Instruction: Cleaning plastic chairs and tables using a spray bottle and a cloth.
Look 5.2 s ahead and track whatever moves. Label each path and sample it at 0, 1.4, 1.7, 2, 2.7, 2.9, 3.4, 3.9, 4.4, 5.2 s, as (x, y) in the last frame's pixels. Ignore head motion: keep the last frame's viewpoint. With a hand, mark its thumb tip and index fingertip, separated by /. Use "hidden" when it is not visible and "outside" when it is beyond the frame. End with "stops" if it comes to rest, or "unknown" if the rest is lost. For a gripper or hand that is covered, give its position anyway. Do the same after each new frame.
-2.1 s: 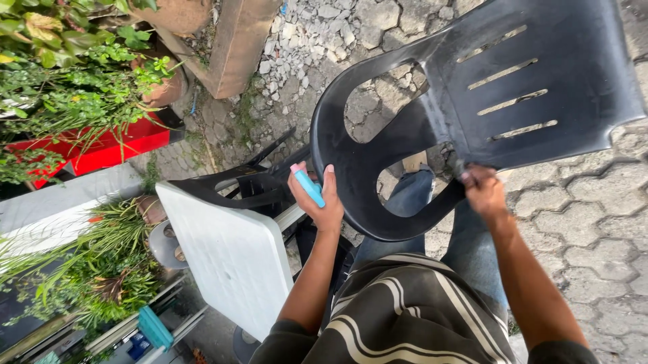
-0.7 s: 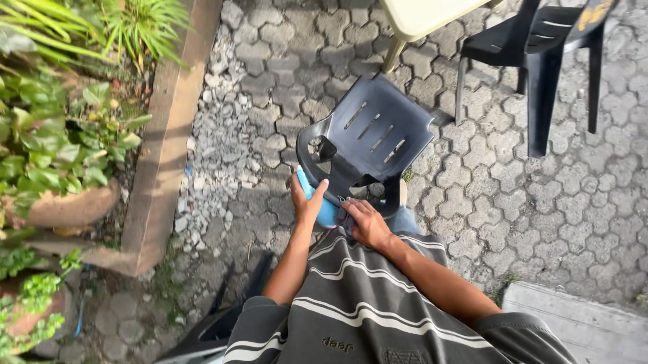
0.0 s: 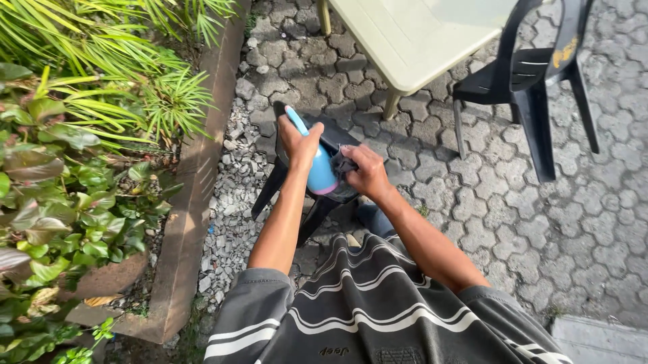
black plastic chair: (329, 147) (329, 53) stops
blue spray bottle: (316, 162) (237, 71) (231, 81) (244, 68) (246, 69) (237, 93) (226, 127) (213, 113) (198, 106) (190, 105)
gray cleaning cloth: (344, 165) (348, 63) (301, 107) (316, 106) (293, 100) (283, 119) (282, 133) (273, 110) (256, 100) (235, 88)
left hand: (320, 125)/(293, 116) (259, 41)/(258, 37) (250, 63)/(253, 56) (259, 47)/(261, 45) (269, 60)/(275, 58) (264, 86)/(267, 85) (244, 117)/(248, 118) (229, 95)/(230, 92) (215, 86)/(216, 86) (202, 91)/(206, 87)
right hand: (354, 168)/(346, 150) (351, 67)/(358, 57) (323, 103)/(328, 101) (326, 101)/(333, 99) (302, 99)/(310, 100) (292, 119)/(299, 120) (288, 131)/(293, 132) (278, 106)/(281, 104) (261, 96)/(265, 94) (235, 87)/(239, 85)

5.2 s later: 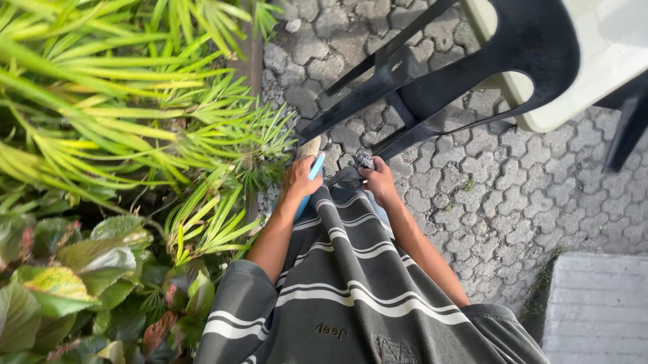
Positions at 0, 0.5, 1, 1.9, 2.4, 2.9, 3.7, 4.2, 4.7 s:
blue spray bottle: (307, 190) (371, 182) (397, 167) (348, 78) (333, 81) (401, 84) (444, 81) (431, 77) (404, 79)
gray cleaning cloth: (358, 167) (426, 174) (439, 147) (403, 83) (395, 82) (504, 81) (500, 39) (481, 34) (461, 43)
left hand: (318, 173)/(316, 161) (397, 158)/(394, 150) (419, 144)/(429, 126) (364, 59)/(367, 56) (347, 64)/(347, 65) (418, 74)/(429, 64) (448, 76)/(459, 71) (436, 72)/(446, 69) (408, 73)/(417, 69)
right hand: (360, 167)/(362, 161) (432, 176)/(434, 171) (445, 148)/(448, 142) (414, 81)/(417, 76) (404, 82)/(407, 75) (500, 80)/(517, 78) (509, 60)/(512, 36) (486, 57)/(492, 34) (462, 72)/(468, 48)

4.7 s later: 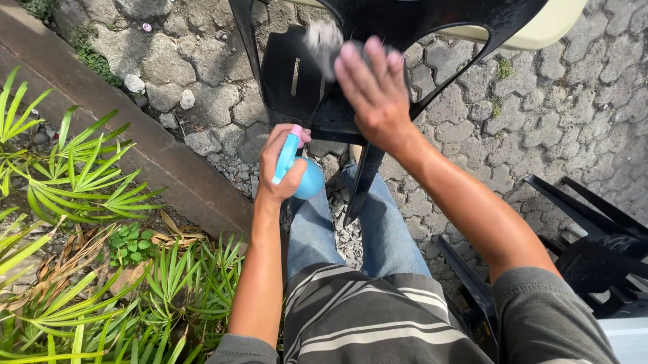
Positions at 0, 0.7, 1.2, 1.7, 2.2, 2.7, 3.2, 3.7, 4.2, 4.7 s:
blue spray bottle: (301, 170) (340, 161) (395, 116) (437, 97) (448, 101) (424, 156) (391, 163) (366, 183) (363, 193) (359, 211)
gray cleaning cloth: (330, 49) (361, 44) (473, 50) (464, 72) (450, 94) (420, 116) (402, 135) (375, 151) (364, 201) (357, 209)
left hand: (299, 158)/(305, 138) (343, 150)/(350, 125) (398, 93)/(408, 59) (441, 73)/(446, 32) (450, 76)/(447, 32) (422, 140)/(428, 117) (393, 158)/(401, 140) (371, 174)/(377, 156) (364, 188)/(371, 172) (360, 208)/(367, 193)
right hand: (368, 78)/(345, 51) (393, 64)/(383, 27) (495, 53)/(519, 13) (468, 88)/(503, 54) (442, 112)/(471, 78) (425, 133)/(443, 102) (406, 151)/(416, 132) (372, 164)/(376, 161) (363, 212)/(361, 205) (360, 224)/(357, 216)

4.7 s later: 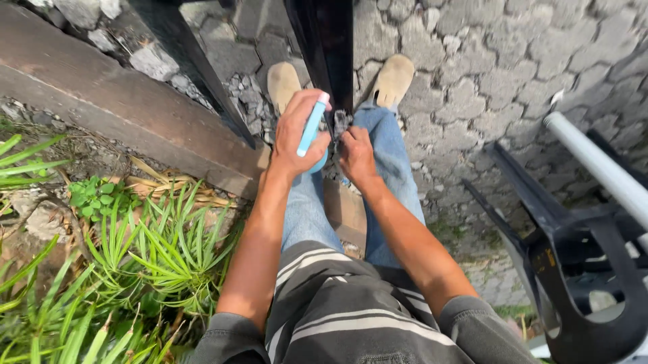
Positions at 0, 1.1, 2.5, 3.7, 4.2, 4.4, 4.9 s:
blue spray bottle: (315, 136) (244, 180) (192, 168) outside (5, 77) outside (10, 147)
gray cleaning cloth: (342, 126) (223, 146) (96, 65) hidden outside outside outside
left hand: (319, 130)/(324, 101) (227, 162)/(217, 147) (169, 139)/(149, 119) outside outside outside outside
right hand: (349, 148)/(341, 137) (232, 143)/(229, 138) (131, 70)/(104, 64) unknown

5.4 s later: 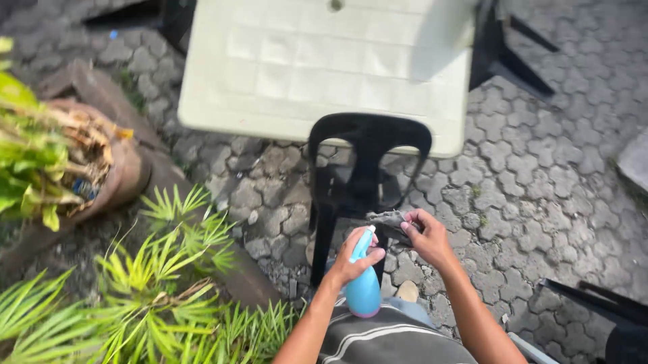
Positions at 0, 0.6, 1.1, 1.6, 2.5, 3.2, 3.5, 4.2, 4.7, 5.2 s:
blue spray bottle: (361, 281) outside outside outside outside outside outside outside outside outside
gray cleaning cloth: (391, 222) outside outside outside outside outside outside outside outside outside
left hand: (381, 254)/(376, 239) outside outside outside outside outside outside outside outside outside
right hand: (402, 226)/(405, 221) outside outside outside outside outside outside outside outside outside

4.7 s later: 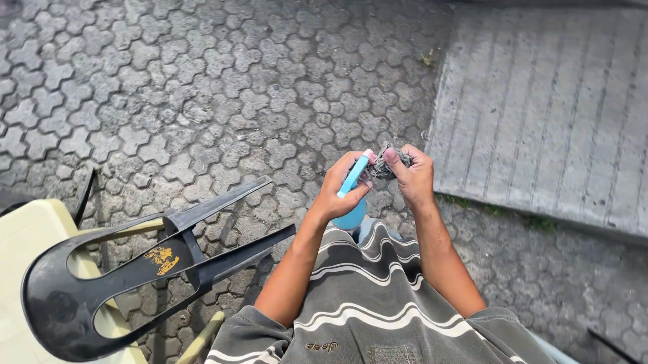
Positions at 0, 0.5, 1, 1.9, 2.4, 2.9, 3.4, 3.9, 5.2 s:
blue spray bottle: (350, 200) (274, 100) outside outside outside outside outside outside outside
gray cleaning cloth: (390, 164) (283, 66) outside outside outside outside outside outside outside
left hand: (369, 184)/(373, 156) (280, 73)/(265, 55) outside outside outside outside outside outside outside
right hand: (386, 156)/(390, 163) (292, 69)/(286, 62) outside outside outside outside outside outside outside

